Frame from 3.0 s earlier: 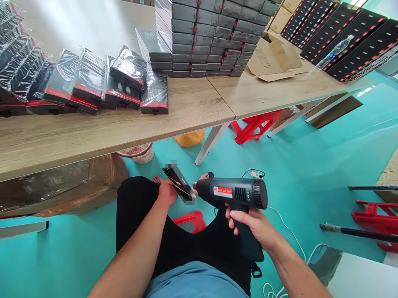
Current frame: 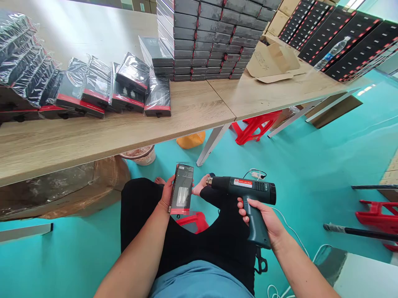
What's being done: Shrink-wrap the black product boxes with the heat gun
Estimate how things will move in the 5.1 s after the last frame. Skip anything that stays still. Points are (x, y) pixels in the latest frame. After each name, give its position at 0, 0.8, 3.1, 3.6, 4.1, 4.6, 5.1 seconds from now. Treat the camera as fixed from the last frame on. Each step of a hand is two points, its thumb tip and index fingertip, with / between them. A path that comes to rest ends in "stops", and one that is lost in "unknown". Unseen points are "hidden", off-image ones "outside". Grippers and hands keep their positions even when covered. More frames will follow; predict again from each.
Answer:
dark heat gun: (248, 192) (220, 188) hidden hidden (241, 198) (277, 199) (256, 190)
black product box in plastic film: (182, 190) (187, 183) (231, 90) stops
black product box in plastic film: (158, 96) (158, 96) (162, 81) (171, 88) (190, 168) (200, 186) (201, 191)
left hand: (177, 175)/(192, 176) (181, 177)/(188, 178) (182, 110)/(174, 97) (180, 98)/(168, 79) (196, 174)/(195, 168) (197, 191)/(199, 186) (199, 194)/(199, 192)
right hand: (245, 201)/(240, 200) (218, 205)/(215, 204) unknown

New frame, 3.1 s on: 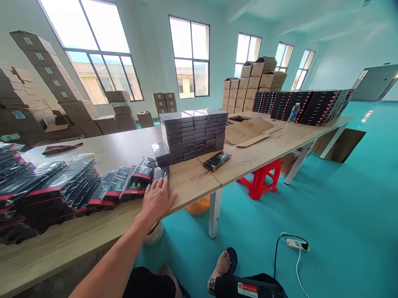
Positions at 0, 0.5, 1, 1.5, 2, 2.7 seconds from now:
dark heat gun: hidden hidden outside outside (255, 284) (252, 284)
black product box in plastic film: (160, 176) (166, 181) (186, 252) (208, 277) (210, 287) (208, 286)
left hand: (176, 191)/(171, 181) (171, 186)/(166, 172) (191, 260)/(193, 250) (205, 286)/(207, 276) (208, 292)/(208, 287) (208, 295)/(206, 294)

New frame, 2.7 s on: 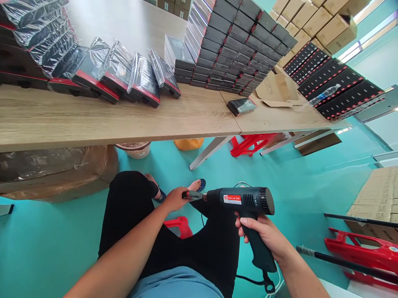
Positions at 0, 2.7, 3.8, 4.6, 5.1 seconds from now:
dark heat gun: (244, 202) (215, 204) (221, 205) (242, 199) (229, 193)
black product box in plastic film: (192, 195) hidden (178, 187) (179, 194) (179, 196)
right hand: (240, 217)/(235, 215) (216, 223)/(214, 220) (218, 223)/(213, 219) (237, 210)/(231, 206) (228, 207)/(221, 203)

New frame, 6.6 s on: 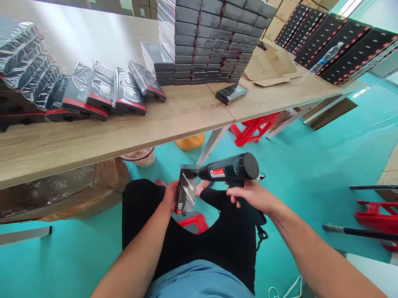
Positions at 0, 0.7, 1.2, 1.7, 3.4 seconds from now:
dark heat gun: (230, 171) (228, 199) (223, 187) (216, 188) (240, 188)
black product box in plastic film: (187, 191) (181, 184) (170, 183) (169, 182) hidden
left hand: (180, 180)/(188, 182) (173, 175)/(183, 173) (164, 177)/(170, 176) (162, 177)/(168, 177) unknown
right hand: (226, 196)/(225, 196) (229, 224)/(224, 221) (219, 207)/(215, 204) (216, 206)/(213, 205) (238, 205)/(232, 202)

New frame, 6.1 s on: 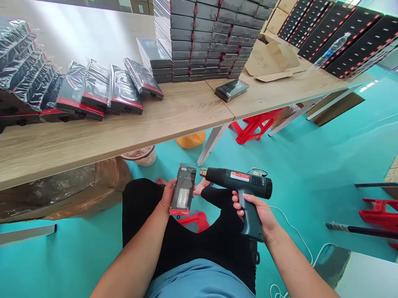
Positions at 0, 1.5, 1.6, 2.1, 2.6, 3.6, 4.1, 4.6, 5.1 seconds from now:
dark heat gun: (243, 183) (227, 187) (221, 204) (231, 199) (222, 189) (242, 193) (234, 196) (235, 195) (233, 165)
black product box in plastic film: (183, 190) (183, 186) (181, 185) (178, 184) (174, 181) (177, 183) (179, 183) (179, 185) (186, 192)
left hand: (179, 179)/(192, 178) (176, 175)/(188, 174) (175, 174)/(187, 172) (170, 173)/(179, 173) (168, 176)/(174, 174) (171, 182)/(173, 176) (173, 182)/(172, 179) (174, 183)/(174, 180) (183, 188)/(185, 184)
right hand: (241, 194)/(237, 192) (228, 218)/(228, 215) (228, 225)/(228, 222) (225, 224)/(223, 223) (219, 210)/(216, 209) (237, 211)/(232, 207) (234, 219)/(230, 219) (232, 216)/(230, 216) (231, 185)/(228, 186)

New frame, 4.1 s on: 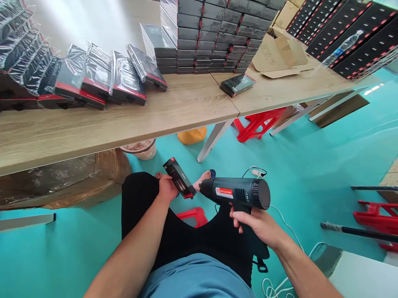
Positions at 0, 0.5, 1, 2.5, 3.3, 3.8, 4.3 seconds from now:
dark heat gun: (236, 193) (237, 192) (238, 162) (241, 174) (251, 177) (230, 181) (220, 177)
black product box in plastic film: (180, 178) (180, 179) (187, 187) (191, 178) (188, 174) (184, 177) (183, 177)
left hand: (174, 177)/(173, 173) (175, 177)/(176, 174) (184, 182)/(186, 179) (187, 183)/(190, 176) (183, 181)/(185, 172) (184, 183)/(189, 176) (184, 183)/(187, 175)
right hand: (235, 215)/(231, 215) (234, 213)/(231, 212) (235, 182)/(231, 182) (233, 194)/(229, 193) (249, 191)/(244, 189) (229, 199)/(225, 197) (221, 199)/(223, 200)

